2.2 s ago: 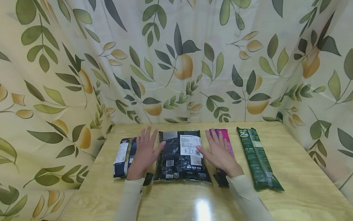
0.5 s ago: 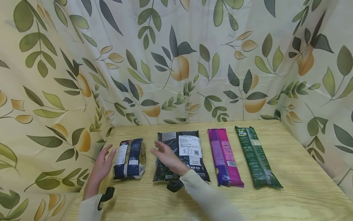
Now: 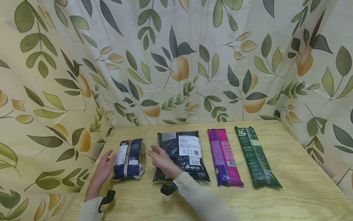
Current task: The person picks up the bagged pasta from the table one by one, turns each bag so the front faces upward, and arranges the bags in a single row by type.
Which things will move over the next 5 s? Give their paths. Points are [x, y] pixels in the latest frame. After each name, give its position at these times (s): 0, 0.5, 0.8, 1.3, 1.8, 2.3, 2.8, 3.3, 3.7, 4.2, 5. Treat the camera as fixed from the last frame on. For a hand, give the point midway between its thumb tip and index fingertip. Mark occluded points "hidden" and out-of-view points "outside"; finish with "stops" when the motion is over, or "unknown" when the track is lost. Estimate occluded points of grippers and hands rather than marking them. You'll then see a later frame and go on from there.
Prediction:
left hand: [121, 152] [123, 152] [125, 153] [128, 154] [129, 155] [129, 154] [129, 155] [130, 155] [131, 155] [133, 155] [136, 154]
right hand: [155, 148] [150, 151] [149, 152] [147, 154] [147, 155] [147, 154] [144, 156] [145, 154] [144, 155] [144, 154] [147, 151]

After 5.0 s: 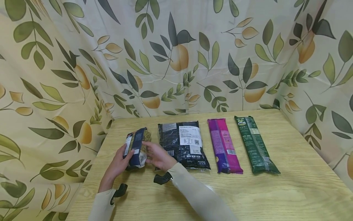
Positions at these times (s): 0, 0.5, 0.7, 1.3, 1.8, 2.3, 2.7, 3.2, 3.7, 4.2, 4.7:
small blue and clear Agnesi pasta bag: [136, 149] [138, 147] [139, 147] [137, 147] [134, 147] [131, 147] [130, 148] stops
left hand: [137, 146] [138, 145] [139, 145] [136, 146] [133, 147] [128, 144] [129, 141] [129, 143] stops
right hand: [149, 143] [148, 140] [148, 139] [144, 138] [142, 140] [137, 142] [134, 144] [137, 146] [142, 146] [143, 150] [144, 149]

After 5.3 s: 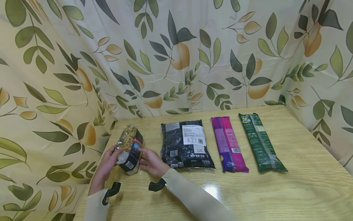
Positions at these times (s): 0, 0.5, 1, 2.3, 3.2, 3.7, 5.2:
left hand: [128, 145] [127, 146] [126, 149] [129, 148] [131, 150] [129, 149] [145, 125]
right hand: [146, 149] [148, 148] [145, 151] [146, 146] [149, 145] [148, 145] [180, 116]

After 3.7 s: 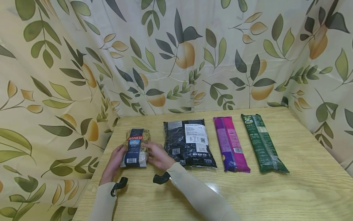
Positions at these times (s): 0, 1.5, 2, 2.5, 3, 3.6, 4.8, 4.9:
left hand: [132, 146] [149, 123] [162, 123] [167, 127] [172, 131] [176, 132] [179, 134] [179, 134]
right hand: [151, 143] [184, 114] [209, 112] [216, 117] [217, 125] [214, 130] [210, 131] [210, 131]

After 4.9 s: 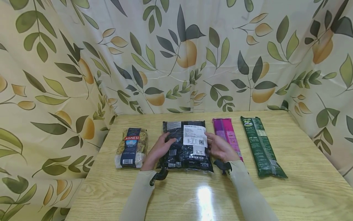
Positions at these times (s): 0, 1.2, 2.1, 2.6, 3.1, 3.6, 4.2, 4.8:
large black penne pasta bag: [186, 146] [190, 144] [198, 143] [201, 142] [211, 141] [203, 142] [189, 143] [186, 143]
left hand: [178, 135] [183, 137] [189, 137] [192, 137] [203, 140] [199, 141] [185, 130] [182, 132]
right hand: [209, 133] [213, 130] [220, 124] [222, 122] [227, 119] [211, 123] [200, 127] [211, 122]

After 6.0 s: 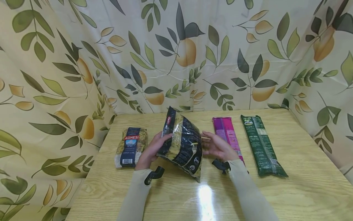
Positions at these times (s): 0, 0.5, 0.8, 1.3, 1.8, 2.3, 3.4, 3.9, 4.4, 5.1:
left hand: [179, 133] [178, 134] [180, 135] [182, 137] [179, 136] [173, 136] [172, 138] stops
right hand: [207, 132] [207, 131] [211, 129] [213, 127] [214, 126] [214, 125] [214, 129] [209, 132] stops

